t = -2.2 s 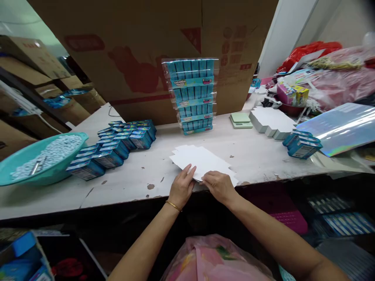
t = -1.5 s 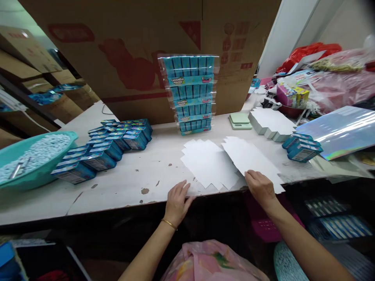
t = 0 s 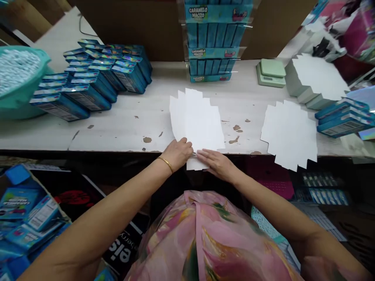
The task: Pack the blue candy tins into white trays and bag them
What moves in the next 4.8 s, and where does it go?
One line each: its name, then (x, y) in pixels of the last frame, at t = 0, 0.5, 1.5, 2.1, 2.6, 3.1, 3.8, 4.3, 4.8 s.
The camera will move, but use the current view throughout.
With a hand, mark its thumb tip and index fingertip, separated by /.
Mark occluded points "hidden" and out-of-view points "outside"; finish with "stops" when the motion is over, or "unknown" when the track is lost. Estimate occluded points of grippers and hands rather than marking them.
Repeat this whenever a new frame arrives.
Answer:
white and blue cardboard tray: (196, 126) (196, 129) (198, 125) (197, 116) (195, 116) (194, 115) (192, 118) (195, 114) (195, 114)
left hand: (188, 151)/(188, 155) (192, 148)/(190, 153) (201, 146)/(198, 148) (202, 144)/(204, 145) (202, 141)/(203, 143) (201, 140)/(203, 131) (176, 125)/(169, 117) (185, 134)/(186, 132) (189, 141)/(185, 126)
right hand: (207, 165)/(196, 155) (212, 145)/(211, 149) (210, 164)/(203, 148) (213, 145)/(209, 133) (209, 146)/(205, 134) (207, 142)/(200, 130) (204, 140)/(199, 145) (201, 140)/(196, 142) (203, 139)/(192, 133)

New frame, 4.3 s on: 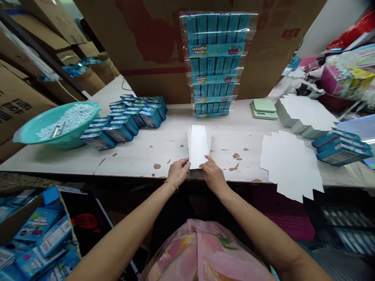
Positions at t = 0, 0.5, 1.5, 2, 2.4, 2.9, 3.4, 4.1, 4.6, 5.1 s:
white and blue cardboard tray: (199, 146) (198, 146) (199, 147) (197, 147) (197, 147) (195, 145) (198, 146) (205, 147) (193, 165) (197, 187)
left hand: (189, 163)/(191, 161) (192, 169)/(190, 156) (198, 179)/(198, 167) (196, 172)/(195, 169) (194, 168)/(195, 166) (193, 169)/(198, 163) (199, 168)/(199, 167) (187, 168)/(187, 157) (182, 148)/(183, 143) (186, 161)/(188, 163)
right hand: (204, 169)/(199, 170) (204, 168)/(196, 162) (206, 159)/(198, 157) (209, 175)/(197, 168) (207, 174)/(198, 170) (208, 163)/(197, 155) (209, 163)/(200, 155) (203, 173)/(199, 173) (189, 183)/(190, 174) (199, 157)/(195, 156)

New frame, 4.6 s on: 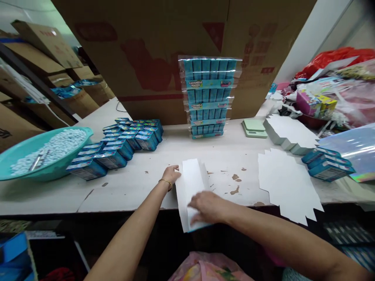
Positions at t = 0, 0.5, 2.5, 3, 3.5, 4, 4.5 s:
white and blue cardboard tray: (193, 191) (200, 219) (194, 213) (190, 178) (192, 180) (190, 186) (192, 192)
left hand: (181, 172)/(181, 166) (186, 187)/(188, 189) (187, 198)/(185, 183) (188, 193)/(191, 182) (190, 195)/(185, 195) (181, 178)/(182, 175) (180, 182)/(184, 182)
right hand: (192, 214)/(191, 203) (199, 182)/(195, 180) unknown

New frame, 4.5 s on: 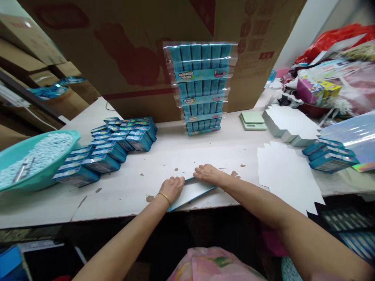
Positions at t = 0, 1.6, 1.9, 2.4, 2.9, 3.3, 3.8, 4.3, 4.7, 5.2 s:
three blue candy tins: (140, 139) (138, 148) (139, 171) (147, 174) (182, 163) (182, 157) stops
two blue candy tins: hidden (141, 133) (131, 154) (136, 155) (136, 155) (136, 155) (130, 167) (181, 189) (181, 181) (184, 175)
blue candy tin: (103, 164) (103, 164) (103, 164) (103, 164) (103, 164) (103, 164) (103, 164) (110, 168) (124, 179) (155, 209)
left hand: (177, 183)/(181, 182) (142, 155)/(128, 150) (142, 184)/(115, 164) (157, 184)/(131, 166) (185, 174)/(168, 154) (148, 172)/(132, 163) (124, 174)/(115, 159) (105, 167)/(96, 164) (117, 184)/(109, 176) (146, 216)/(146, 203)
right hand: (199, 173)/(196, 176) (134, 137)/(134, 129) (135, 146)/(136, 140) (154, 157)/(150, 152) (187, 151)/(185, 147) (144, 163)/(135, 141) (130, 174)/(124, 159) (177, 200)/(172, 174) (178, 194)/(174, 170) (182, 182)/(169, 174)

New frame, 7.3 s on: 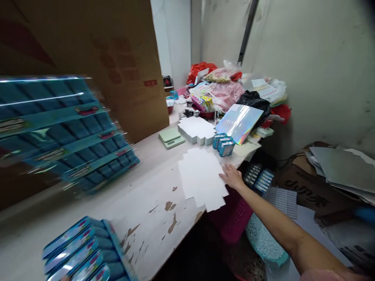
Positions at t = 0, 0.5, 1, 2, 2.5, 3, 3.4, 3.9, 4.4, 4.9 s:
clear plastic bag: hidden (241, 150) (194, 154) (158, 189) (129, 270) outside outside outside outside outside
clear plastic bags: hidden (239, 152) (190, 153) (170, 177) (164, 216) (168, 208) (166, 210) (160, 208) (157, 205) (157, 205)
right hand: (224, 171)/(225, 166) (242, 149)/(242, 150) (202, 153)/(201, 159) (181, 158)/(178, 159) (128, 272)/(145, 256) outside outside outside outside (58, 212)/(64, 206)

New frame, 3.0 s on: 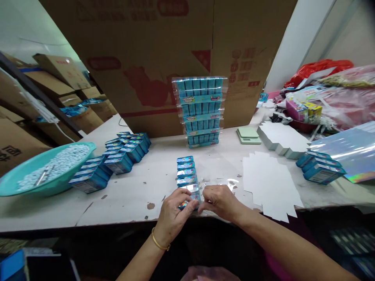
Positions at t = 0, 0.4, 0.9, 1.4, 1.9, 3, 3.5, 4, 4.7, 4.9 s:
clear plastic bag: (211, 191) (206, 195) (202, 196) (193, 191) (182, 146) (171, 171) (178, 167) (177, 162) (180, 165) (179, 166)
clear plastic bags: (226, 186) (224, 185) (219, 182) (218, 178) stops
left hand: (195, 203)/(195, 204) (191, 211)/(193, 212) (185, 213)/(191, 211) (178, 204)/(180, 203) (162, 151)/(163, 149) (166, 182)/(167, 181) (167, 191)/(163, 180) (168, 178)/(168, 179) (165, 189)/(165, 191) (166, 191)/(166, 197)
right hand: (197, 207)/(209, 205) (195, 205)/(206, 209) (199, 206)/(201, 207) (200, 202)/(200, 208) (200, 141)/(199, 141) (187, 172)/(186, 173) (196, 186)/(196, 176) (189, 172)/(189, 176) (193, 185)/(194, 186) (194, 186)/(195, 190)

